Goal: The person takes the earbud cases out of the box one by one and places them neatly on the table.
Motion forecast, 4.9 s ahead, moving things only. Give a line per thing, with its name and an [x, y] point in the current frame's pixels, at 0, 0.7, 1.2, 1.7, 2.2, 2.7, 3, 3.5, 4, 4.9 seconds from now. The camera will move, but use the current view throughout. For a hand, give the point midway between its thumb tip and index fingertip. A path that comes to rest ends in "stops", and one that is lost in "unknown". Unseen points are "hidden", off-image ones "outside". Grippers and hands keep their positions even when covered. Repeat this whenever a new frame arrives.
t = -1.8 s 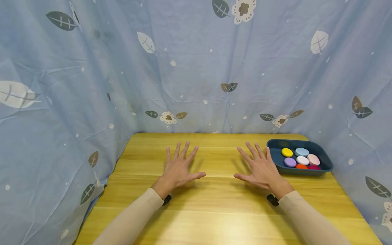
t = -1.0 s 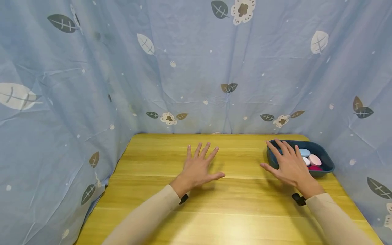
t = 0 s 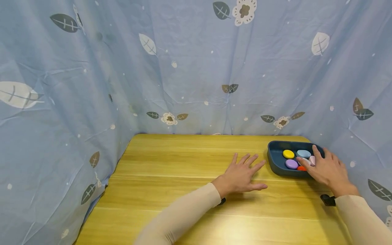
dark blue plastic box: [300, 159] [300, 159] [292, 160] [278, 161] [261, 162] [245, 163] [235, 165] [225, 168] stops
yellow earbud case: [288, 154] [289, 154] [282, 155] [269, 156] [253, 157] [237, 159] [228, 160] [219, 163] stops
purple earbud case: [292, 164] [292, 164] [285, 165] [271, 166] [254, 167] [238, 169] [229, 171] [219, 173] stops
light blue earbud case: [303, 154] [304, 154] [297, 154] [284, 156] [267, 156] [251, 157] [242, 159] [234, 161] stops
white earbud case: [305, 162] [304, 162] [297, 163] [284, 164] [267, 165] [251, 167] [241, 168] [232, 171] stops
left hand: [265, 174] [279, 176] [271, 177] [256, 179] [238, 178] [219, 181] [208, 184] [197, 186] [202, 180] [222, 164]
right hand: [307, 152] [312, 157] [309, 156] [295, 156] [279, 160] [264, 166] [252, 166] [244, 169] stops

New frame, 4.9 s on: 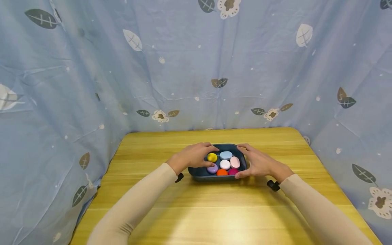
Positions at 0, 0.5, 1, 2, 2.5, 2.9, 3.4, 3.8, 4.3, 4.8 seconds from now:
yellow earbud case: [212, 157] [213, 158] [213, 159] [209, 154] [193, 151] [181, 150] [177, 157] [179, 159] stops
left hand: [215, 159] [215, 160] [213, 161] [209, 157] [193, 152] [181, 152] [178, 158] [179, 159] [179, 159] [191, 153]

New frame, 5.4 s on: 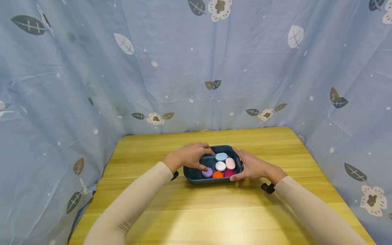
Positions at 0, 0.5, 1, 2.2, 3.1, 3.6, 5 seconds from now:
purple earbud case: [207, 173] [208, 172] [208, 171] [196, 160] [169, 159] [163, 161] [161, 163]
left hand: [210, 164] [210, 171] [209, 173] [195, 161] [169, 159] [163, 161] [168, 156]

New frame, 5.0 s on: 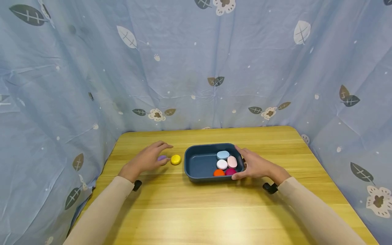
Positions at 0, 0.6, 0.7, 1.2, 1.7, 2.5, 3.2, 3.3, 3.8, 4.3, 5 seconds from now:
light blue earbud case: [223, 154] [223, 154] [223, 154] [223, 154] [223, 154] [219, 158] [219, 158] [219, 157] [204, 158] [186, 156] [162, 155]
left hand: [169, 153] [193, 152] [198, 153] [215, 158] [223, 161] [220, 163] [220, 160] [220, 160] [206, 159] [187, 157] [162, 156]

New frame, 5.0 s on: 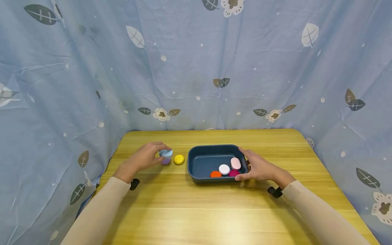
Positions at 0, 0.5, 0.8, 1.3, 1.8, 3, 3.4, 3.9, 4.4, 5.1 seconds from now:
light blue earbud case: [166, 153] [154, 156] stops
left hand: [166, 155] [154, 156] [152, 158] [152, 158] [154, 157] [199, 154] [214, 161] [226, 167] stops

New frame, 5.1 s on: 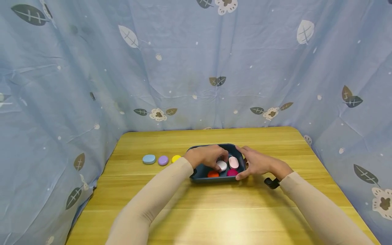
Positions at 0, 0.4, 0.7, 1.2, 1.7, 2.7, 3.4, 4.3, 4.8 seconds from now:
white earbud case: [222, 165] [220, 163] [217, 161] [206, 161] [193, 159] [174, 171] stops
left hand: [222, 168] [221, 165] [218, 164] [207, 163] [194, 161] [175, 172] [175, 176] [177, 171] [187, 161]

